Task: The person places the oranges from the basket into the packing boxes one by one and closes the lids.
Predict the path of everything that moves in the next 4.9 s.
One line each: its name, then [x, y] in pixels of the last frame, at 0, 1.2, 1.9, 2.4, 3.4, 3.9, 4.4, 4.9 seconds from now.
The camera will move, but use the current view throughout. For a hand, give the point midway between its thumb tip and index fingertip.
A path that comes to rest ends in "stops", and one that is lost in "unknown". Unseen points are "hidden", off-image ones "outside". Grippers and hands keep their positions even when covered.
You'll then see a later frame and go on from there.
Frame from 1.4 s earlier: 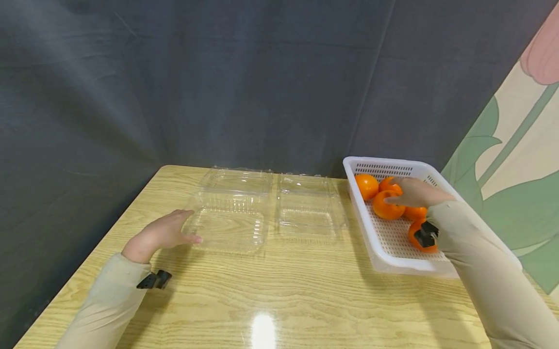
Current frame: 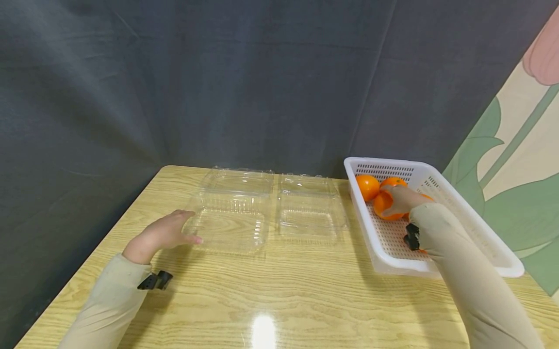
orange: [389, 206] [388, 205] [390, 197] [392, 192] [394, 188] [392, 186] [390, 184] [387, 183]
right hand: [386, 205] [384, 206] [388, 199] [392, 196] [393, 193] [391, 190] [388, 186] [386, 185]

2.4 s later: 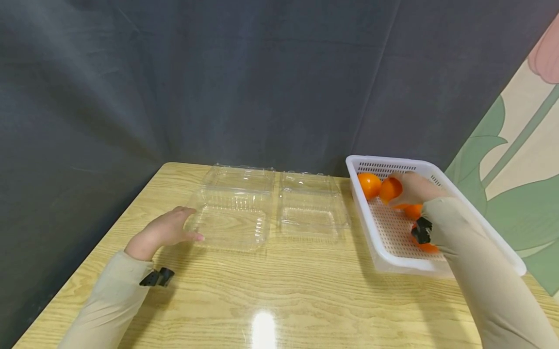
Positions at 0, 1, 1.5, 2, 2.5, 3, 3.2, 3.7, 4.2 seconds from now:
orange: [394, 191] [396, 187] [394, 184] [392, 183] [389, 182] [386, 181] [384, 180] [383, 179] [380, 178]
right hand: [394, 195] [395, 192] [393, 188] [390, 185] [388, 184] [386, 183] [384, 183] stops

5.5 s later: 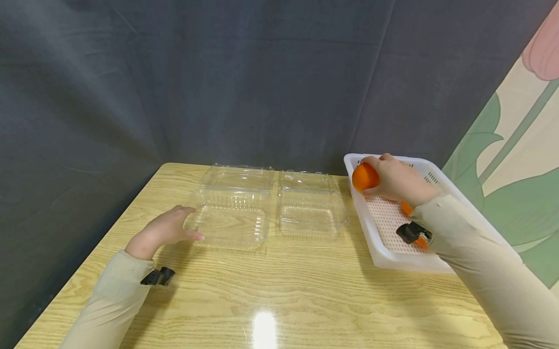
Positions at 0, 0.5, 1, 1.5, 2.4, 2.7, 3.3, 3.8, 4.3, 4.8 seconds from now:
orange: [367, 177] [364, 179] [360, 181] [357, 183] [351, 186] [348, 187] [344, 190] [338, 192] [333, 195] [328, 196]
right hand: [368, 180] [365, 179] [362, 181] [359, 182] [353, 187] [351, 188] [346, 190] [340, 193] [336, 196] [331, 197]

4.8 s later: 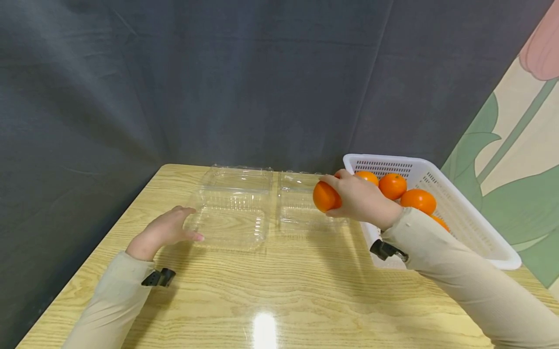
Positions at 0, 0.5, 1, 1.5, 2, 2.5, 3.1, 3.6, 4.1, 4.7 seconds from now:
orange: [328, 196] [320, 199] [312, 202] [306, 205] [301, 207] [294, 209] [285, 213] [277, 215] [269, 216] [264, 216]
right hand: [330, 197] [323, 199] [314, 203] [307, 205] [301, 207] [294, 211] [286, 215] [277, 216] [269, 219] [263, 217]

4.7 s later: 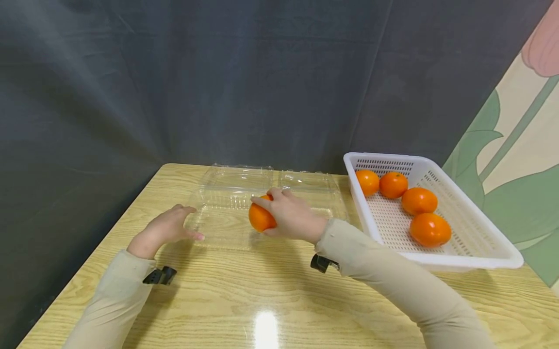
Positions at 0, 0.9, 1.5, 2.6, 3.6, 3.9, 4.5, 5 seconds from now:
orange: [264, 215] [252, 215] [247, 217] [246, 223] stops
right hand: [264, 216] [251, 217] [247, 218] [243, 224] [241, 220] [243, 219] [248, 215] [261, 217]

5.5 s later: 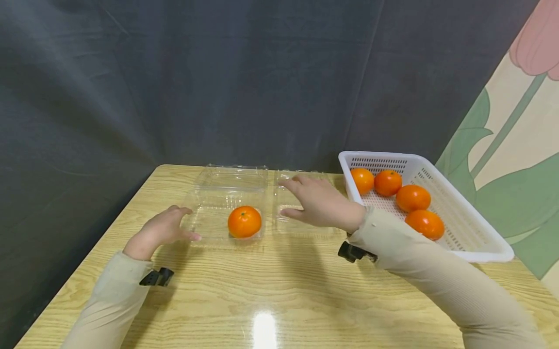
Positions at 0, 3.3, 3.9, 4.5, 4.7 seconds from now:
orange: [425, 225] [420, 224] [422, 209] [419, 198] [417, 196]
right hand: [286, 198] [418, 217] [418, 209] [415, 197] [414, 193]

